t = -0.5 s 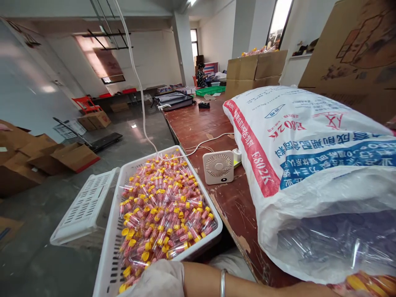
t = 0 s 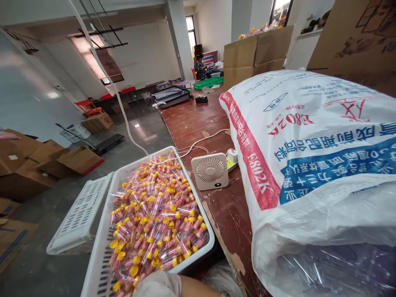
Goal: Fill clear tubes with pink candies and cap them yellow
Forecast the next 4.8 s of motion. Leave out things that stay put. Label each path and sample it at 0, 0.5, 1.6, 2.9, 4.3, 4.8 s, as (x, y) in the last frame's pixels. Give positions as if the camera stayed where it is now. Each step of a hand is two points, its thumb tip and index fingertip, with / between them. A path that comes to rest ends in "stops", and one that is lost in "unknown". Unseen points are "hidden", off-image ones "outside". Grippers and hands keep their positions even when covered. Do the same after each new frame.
clear candy tube with yellow cap: hidden outside outside outside outside (225, 271)
clear candy tube with yellow cap: hidden hidden hidden outside outside (240, 274)
clear candy tube with yellow cap: hidden hidden hidden hidden outside (252, 281)

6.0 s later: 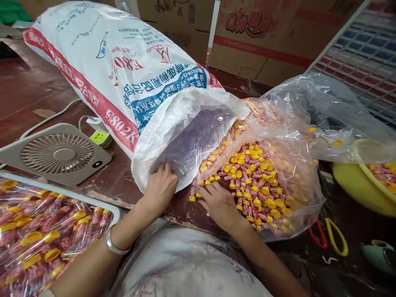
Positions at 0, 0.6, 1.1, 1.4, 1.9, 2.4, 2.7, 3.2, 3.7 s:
clear candy tube with yellow cap: hidden (187, 188) (201, 203) (210, 208) (200, 195) (191, 169) (182, 190) (194, 208) (190, 202)
clear candy tube with yellow cap: hidden hidden hidden hidden hidden hidden (195, 187) (207, 207) (199, 203)
left hand: (169, 176)/(171, 179) (188, 186)/(188, 176) (201, 208)/(200, 198) (213, 215)/(215, 208) (208, 202)/(206, 198) (188, 167)/(195, 163) (197, 193)/(196, 186) (210, 214)/(209, 210) (206, 211)/(205, 206)
right hand: (199, 198)/(198, 194) (228, 192)/(223, 195) (224, 195)/(222, 203) (212, 210)/(213, 205) (200, 218)/(211, 185) (214, 200)/(217, 195) (217, 191)/(212, 194) (211, 203)/(211, 205) (202, 221)/(211, 190)

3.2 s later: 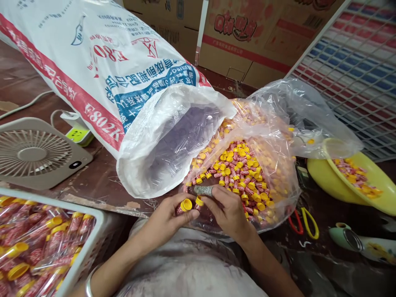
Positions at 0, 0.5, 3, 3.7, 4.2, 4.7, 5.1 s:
clear candy tube with yellow cap: (197, 204) (190, 201) hidden hidden hidden hidden hidden
clear candy tube with yellow cap: hidden hidden hidden hidden hidden (179, 172) (197, 199)
right hand: (202, 200)/(202, 202) (193, 218)/(201, 187) (199, 200)/(201, 198) (333, 110)/(328, 116) (246, 177)/(246, 184) (227, 172)/(226, 168) (218, 188)/(216, 188)

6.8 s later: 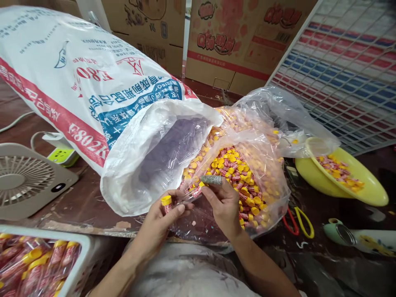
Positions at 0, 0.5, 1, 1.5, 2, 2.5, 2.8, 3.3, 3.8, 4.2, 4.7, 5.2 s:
clear candy tube with yellow cap: (167, 204) (179, 204) (170, 165) (156, 188) (169, 203) (165, 208) (165, 206) (48, 239) hidden hidden hidden hidden
clear candy tube with yellow cap: (191, 196) (189, 202) (179, 192) (169, 182) (178, 196) (176, 202) (176, 199) (63, 220) hidden hidden hidden hidden
clear candy tube with yellow cap: hidden hidden hidden (187, 193) (190, 188) (188, 199) (186, 203) (82, 212) hidden hidden hidden hidden
clear candy tube with yellow cap: hidden hidden hidden hidden hidden hidden hidden hidden hidden hidden (149, 199) (190, 209)
left hand: (187, 204)/(183, 197) (198, 209)/(198, 208) (160, 160)/(168, 158) (179, 191)/(183, 183) (195, 204)/(194, 187) (188, 206)/(190, 204) (186, 201)/(189, 201) (87, 222)/(86, 219) outside (149, 175)/(157, 173) (159, 194)/(157, 182) (195, 218)/(196, 210)
right hand: (202, 187)/(203, 184) (172, 224)/(187, 201) (223, 183)/(224, 185) (212, 179)/(218, 180) (196, 190)/(201, 180) (198, 183)/(196, 178) (175, 231)/(181, 194) unknown

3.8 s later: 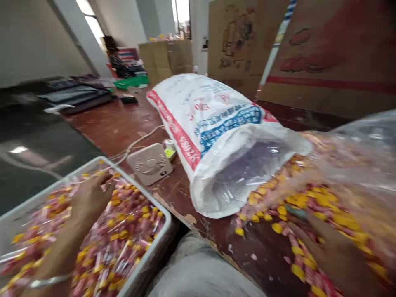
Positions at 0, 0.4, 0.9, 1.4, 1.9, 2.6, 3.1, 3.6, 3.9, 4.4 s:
clear candy tube with yellow cap: hidden hidden (222, 204) (266, 235) (257, 232) (229, 221) (244, 236) (222, 207) (226, 213) (234, 225)
clear candy tube with yellow cap: hidden hidden hidden hidden hidden hidden (257, 231) (230, 201) (234, 209) (243, 226)
left hand: (118, 181)/(118, 180) (222, 184)/(227, 184) (231, 204)/(229, 192) (272, 248)/(271, 241) (279, 245)/(273, 233) (241, 223)/(237, 217) (266, 244)/(260, 245) (235, 208)/(228, 207) (225, 199)/(217, 194) (256, 246)/(253, 238)
right hand: (288, 222)/(284, 211) (298, 224)/(295, 226) (279, 229)/(276, 224) (277, 230)/(271, 231) (243, 254)/(255, 224) (302, 215)/(302, 208) (245, 256)/(253, 222) (275, 224)/(280, 219) (272, 220)/(274, 217) (273, 232)/(270, 232)

